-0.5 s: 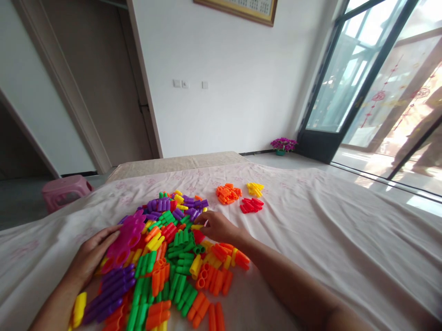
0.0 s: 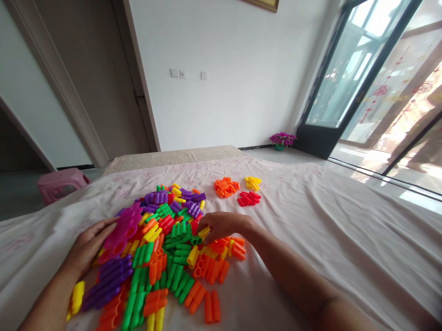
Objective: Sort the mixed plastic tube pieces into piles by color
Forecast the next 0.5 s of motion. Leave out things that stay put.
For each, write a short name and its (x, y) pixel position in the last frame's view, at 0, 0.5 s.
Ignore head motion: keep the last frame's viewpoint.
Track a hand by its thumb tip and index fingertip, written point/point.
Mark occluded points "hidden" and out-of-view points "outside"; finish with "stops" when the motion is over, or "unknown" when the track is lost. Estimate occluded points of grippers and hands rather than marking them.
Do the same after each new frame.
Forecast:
right hand: (206, 245)/(198, 236) (209, 237)/(200, 231)

